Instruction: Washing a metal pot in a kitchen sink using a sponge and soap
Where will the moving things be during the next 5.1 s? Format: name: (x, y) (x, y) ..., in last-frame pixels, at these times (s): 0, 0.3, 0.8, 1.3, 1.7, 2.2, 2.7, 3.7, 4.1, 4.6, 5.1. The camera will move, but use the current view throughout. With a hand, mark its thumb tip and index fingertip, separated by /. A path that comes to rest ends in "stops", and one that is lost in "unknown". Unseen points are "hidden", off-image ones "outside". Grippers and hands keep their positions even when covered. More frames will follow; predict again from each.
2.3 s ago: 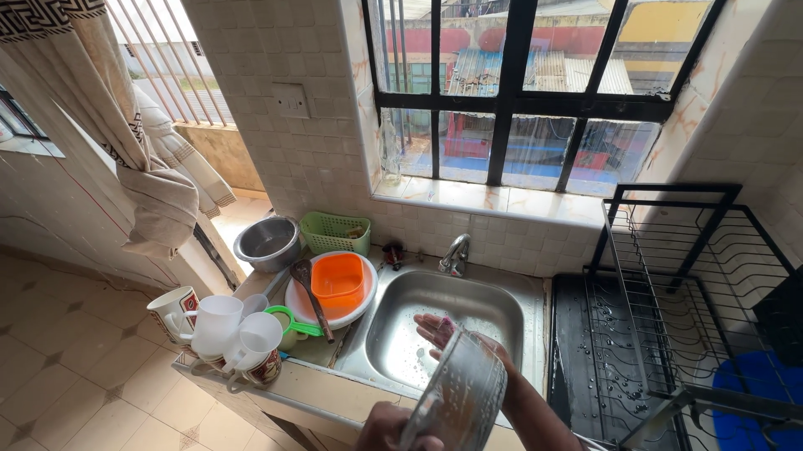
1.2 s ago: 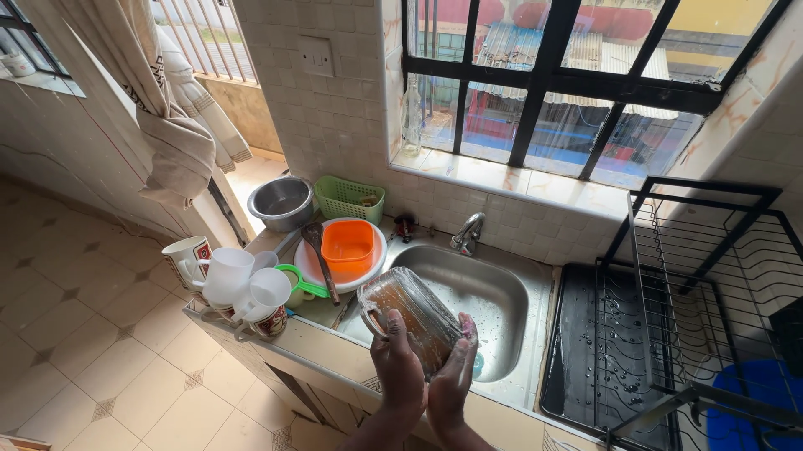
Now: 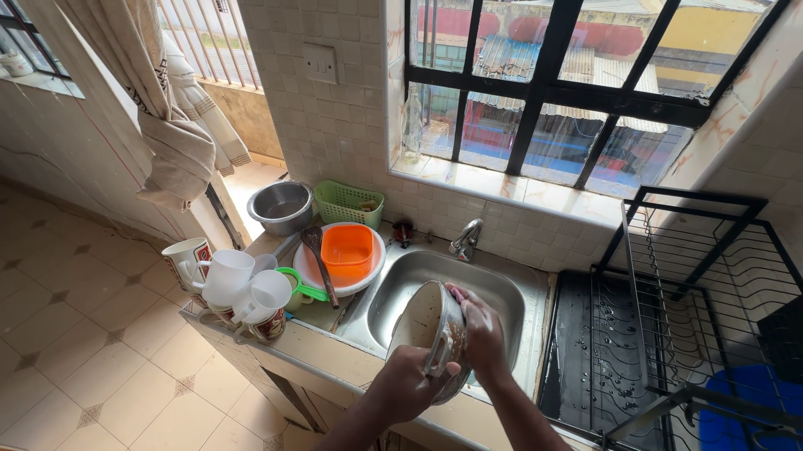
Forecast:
metal pot: (429, 338) (436, 334) (428, 339) (423, 347) (425, 353) (416, 347) (420, 324) (428, 333) stops
small pink sponge: (455, 296) (445, 306) (429, 324) hidden hidden hidden (413, 333) (422, 361) (423, 385) stops
left hand: (457, 366)/(433, 384) (441, 346)/(432, 367) (430, 344)/(433, 361) (419, 347)/(416, 366) (421, 358)/(411, 381) (407, 342)/(414, 356) (406, 340)/(412, 337) (415, 350)/(423, 352) (421, 355)/(427, 356) (414, 351)/(427, 358) (419, 353)/(427, 369)
right hand: (467, 304)/(445, 287) (437, 365)/(441, 333) (435, 333)/(428, 308) (421, 303)/(416, 294) (418, 297)/(429, 307) (400, 302)/(398, 297) (416, 346)/(417, 317) (421, 382)/(423, 356) (427, 389)/(426, 362) stops

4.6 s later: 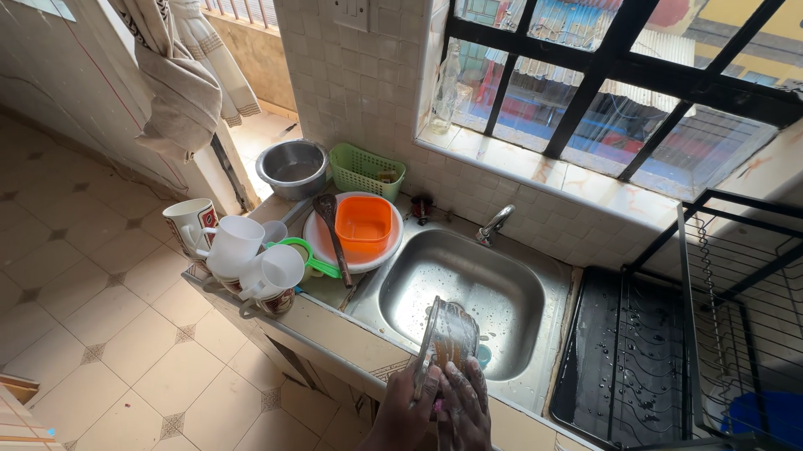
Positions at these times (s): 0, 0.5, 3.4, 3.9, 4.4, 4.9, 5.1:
metal pot: (449, 346) (451, 345) (457, 344) (447, 354) (459, 350) (449, 325) (448, 327)
small pink sponge: (439, 406) (443, 409) (455, 405) (454, 324) (447, 336) (440, 349) (441, 326)
left hand: (437, 368)/(448, 373) (442, 370)/(447, 384) (452, 374)/(459, 361) (444, 356)/(450, 346) (448, 358)/(449, 366) (429, 326)/(437, 328) (431, 331)/(437, 331)
right hand: (446, 406)/(445, 377) (448, 410)/(448, 382) (457, 407)/(462, 374) (457, 334)/(452, 307) (453, 297)/(447, 310) (436, 357)/(440, 323) (441, 337)/(440, 310)

